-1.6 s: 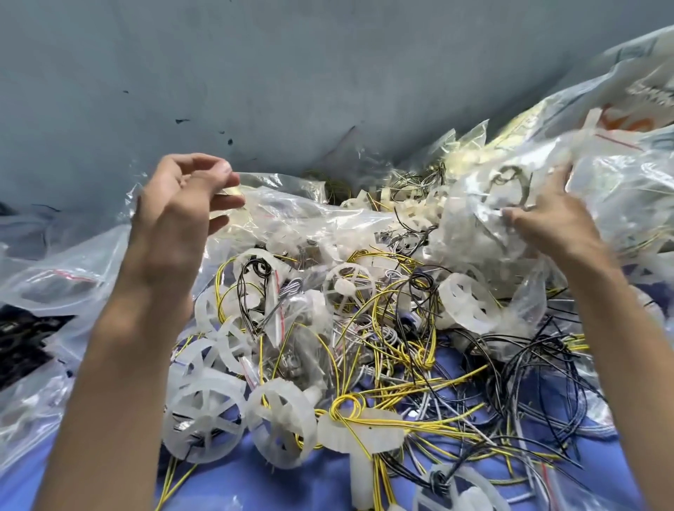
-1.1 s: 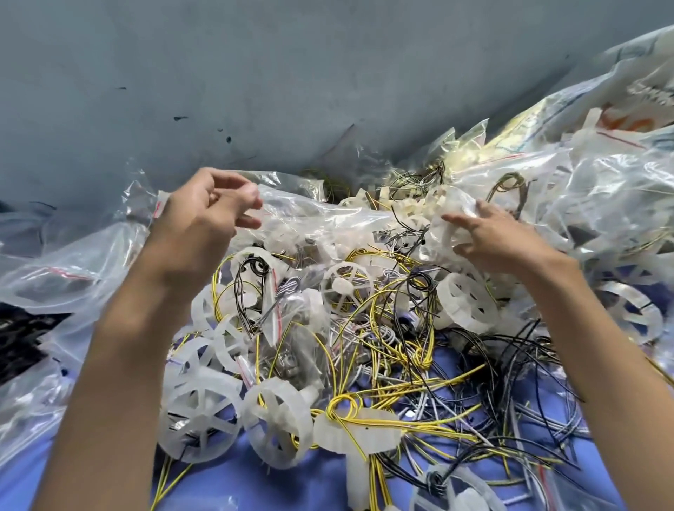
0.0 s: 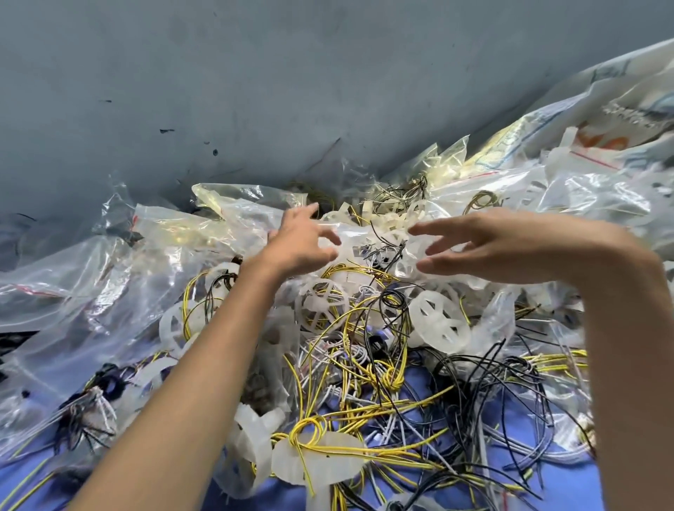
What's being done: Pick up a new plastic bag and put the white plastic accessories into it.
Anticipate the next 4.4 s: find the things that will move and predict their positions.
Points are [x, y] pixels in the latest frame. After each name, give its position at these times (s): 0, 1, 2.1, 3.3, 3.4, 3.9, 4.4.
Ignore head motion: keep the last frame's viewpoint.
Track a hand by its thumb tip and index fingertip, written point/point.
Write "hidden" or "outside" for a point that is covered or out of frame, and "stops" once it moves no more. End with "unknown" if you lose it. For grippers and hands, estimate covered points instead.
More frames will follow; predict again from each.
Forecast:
clear zip bag with red stripe: [295, 234] [301, 247] [301, 245] [298, 249] [307, 240] [324, 257] [306, 262]
left hand: [339, 250]/[343, 239] [310, 266]/[304, 249] [274, 289]/[284, 273] [269, 184]/[227, 152] [305, 203]/[279, 156] [344, 284]/[337, 224] [269, 216]/[266, 177]
right hand: [417, 266]/[391, 226] [411, 271]/[381, 237] [329, 281]/[307, 230] [347, 237]/[328, 184] [357, 231]/[342, 190] [352, 208]/[360, 192] [314, 258]/[324, 193]

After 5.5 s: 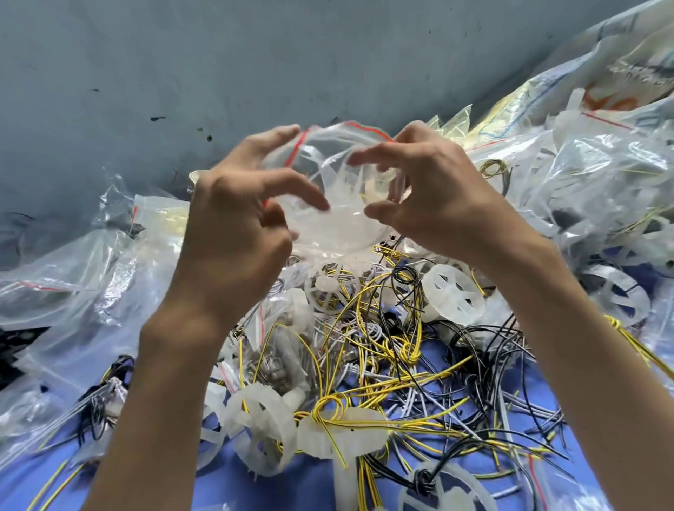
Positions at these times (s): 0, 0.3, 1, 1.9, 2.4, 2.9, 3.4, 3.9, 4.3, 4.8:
clear zip bag with red stripe: [335, 195] [316, 180] [331, 208] [349, 225] [340, 219] [330, 215] [327, 190] [328, 216] [294, 193] [303, 212]
left hand: [265, 209]/[334, 192] [293, 223]/[267, 135] [338, 209]/[325, 197] [300, 243]/[315, 175] [283, 244]/[311, 171] [279, 242]/[289, 160] [279, 234]/[276, 132] [286, 250]/[293, 171] [248, 234]/[229, 140] [262, 245]/[251, 172]
right hand: [362, 206]/[344, 154] [359, 216]/[328, 112] [351, 244]/[310, 176] [377, 220]/[357, 183] [358, 257]/[355, 175] [371, 221]/[368, 176] [365, 207]/[362, 161] [357, 239]/[367, 192] [377, 231]/[343, 168] [431, 321]/[405, 251]

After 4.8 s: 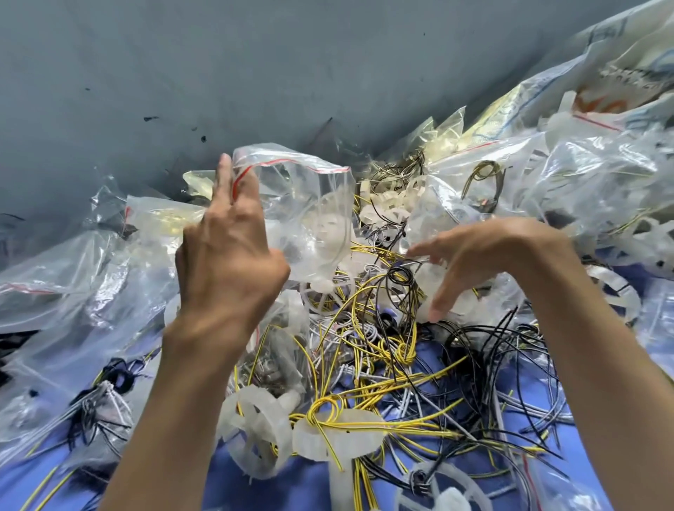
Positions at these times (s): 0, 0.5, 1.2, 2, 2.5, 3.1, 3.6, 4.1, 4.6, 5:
clear zip bag with red stripe: [298, 213] [303, 219] [310, 221] [316, 220] [306, 229] [308, 211] [317, 229] [308, 230] [312, 218] [328, 231]
white plastic spoked wheel: [445, 294] [435, 264] [358, 202] [329, 244] [313, 250] [313, 232] [320, 242] [307, 244] [307, 229] [313, 242]
left hand: [256, 246]/[245, 173] [262, 245]/[251, 165] [294, 252]/[291, 157] [305, 253]/[271, 135] [267, 245]/[268, 138] [241, 232]/[277, 140] [275, 273]/[280, 142] [255, 256]/[277, 175] [294, 244]/[317, 201] [291, 238]/[311, 186]
right hand: [426, 321]/[400, 252] [426, 304]/[391, 227] [346, 264]/[310, 145] [332, 230]/[321, 189] [321, 231]/[309, 198] [361, 204]/[331, 134] [377, 252]/[316, 164] [347, 262]/[335, 188] [236, 380]/[247, 373] [251, 436]/[200, 394]

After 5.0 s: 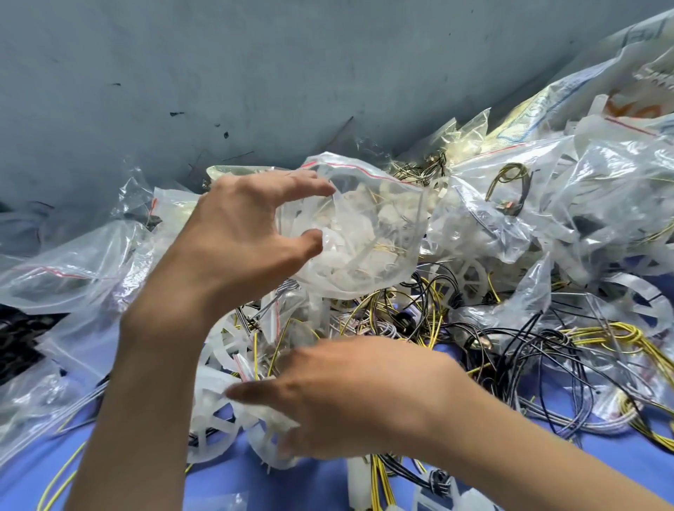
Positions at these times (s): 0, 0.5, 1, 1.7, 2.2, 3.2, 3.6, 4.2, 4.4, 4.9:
clear zip bag with red stripe: [356, 227] [357, 238] [337, 228] [331, 227] [323, 224] [328, 221] [335, 204] [343, 223] [326, 209] [331, 220]
white plastic spoked wheel: [342, 237] [340, 246] hidden hidden hidden [325, 278] hidden hidden hidden hidden
white plastic spoked wheel: [272, 427] [277, 441] [366, 244] [344, 264] [326, 253] [322, 304] [332, 271] [350, 255] [341, 245] [327, 241]
left hand: [320, 233]/[342, 182] [310, 268]/[352, 206] [307, 267]/[345, 190] [312, 269]/[335, 180] [273, 227]/[301, 141] [268, 184]/[271, 71] [293, 211]/[311, 80] [333, 237]/[289, 142] [318, 221]/[268, 120] [289, 232]/[298, 170]
right hand: [273, 424]/[225, 380] [289, 379]/[258, 405] [386, 223]/[418, 174] [338, 229]/[339, 213] [367, 225]/[347, 181] [391, 188]/[358, 100] [389, 211]/[358, 93] [385, 244]/[339, 153] [364, 239]/[322, 151] [380, 237]/[361, 175]

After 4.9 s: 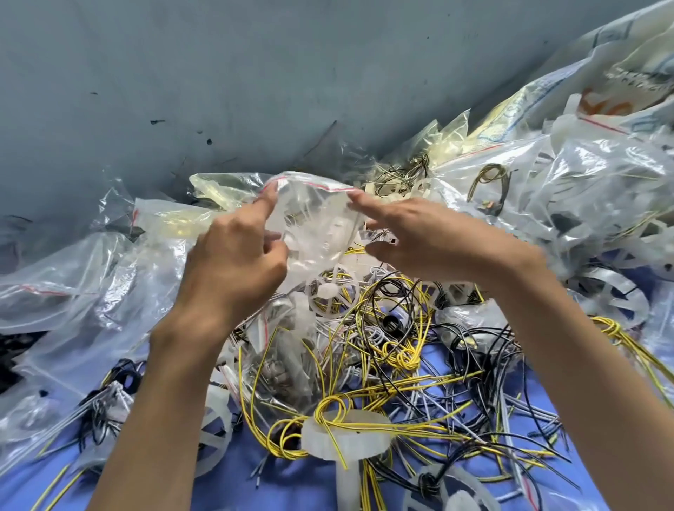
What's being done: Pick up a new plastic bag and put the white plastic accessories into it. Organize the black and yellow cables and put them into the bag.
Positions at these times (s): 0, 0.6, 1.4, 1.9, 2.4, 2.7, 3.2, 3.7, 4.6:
clear zip bag with red stripe: [314, 227] [328, 229] [334, 228] [337, 228] [345, 235] [367, 232] [339, 241] stops
white plastic spoked wheel: hidden [332, 236] [335, 233] [337, 232] [348, 235] hidden hidden hidden [341, 242]
white plastic spoked wheel: [311, 248] [324, 254] [326, 253] [327, 252] [335, 260] hidden hidden hidden [281, 253]
knotted black cable: [390, 294] [390, 294] [392, 292] [399, 287] [447, 265] [430, 262] [382, 269] [369, 199] hidden
left hand: [271, 240]/[279, 178] [267, 236]/[291, 166] [292, 227]/[313, 183] [294, 224]/[318, 190] [314, 217]/[343, 187] [362, 236]/[375, 202] [388, 260]/[392, 262] [353, 181]/[363, 213] [184, 71]/[230, 87]
right hand: [363, 241]/[342, 180] [400, 295]/[378, 269] [372, 288]/[379, 288] [398, 287]/[400, 284] [410, 192]/[411, 224] [404, 151]/[393, 190] [390, 140]/[372, 164] [356, 259]/[322, 194] [396, 231]/[363, 214]

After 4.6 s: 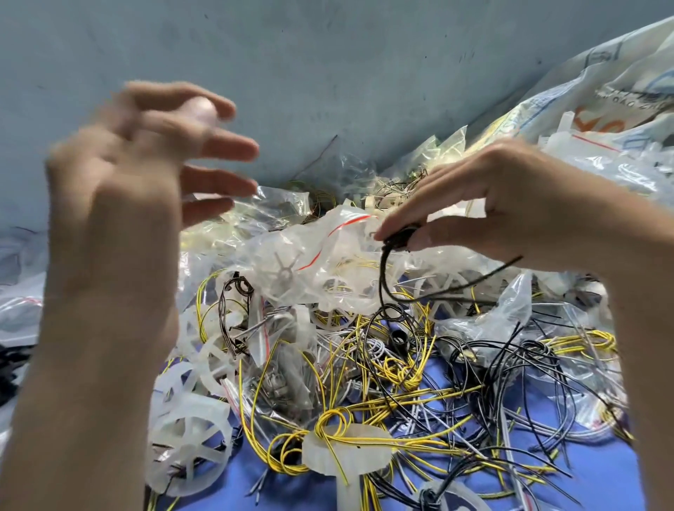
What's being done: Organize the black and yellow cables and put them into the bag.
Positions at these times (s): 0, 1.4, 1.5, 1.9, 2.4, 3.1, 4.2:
knotted black cable: [398, 248] [375, 222] [374, 226] [362, 207] [343, 193] [374, 286] [387, 254]
left hand: [197, 101]/[239, 115] [407, 252]/[412, 238] [402, 252]/[407, 243] [387, 215]/[396, 212] [377, 180]/[380, 191] [399, 283]/[380, 262] [367, 240]/[395, 207]
right hand: [395, 248]/[364, 232] [384, 220]/[362, 225] [389, 222]/[361, 223] [363, 253]/[347, 253] [357, 241]/[354, 266] [375, 262]/[369, 257] [359, 215]/[375, 195]

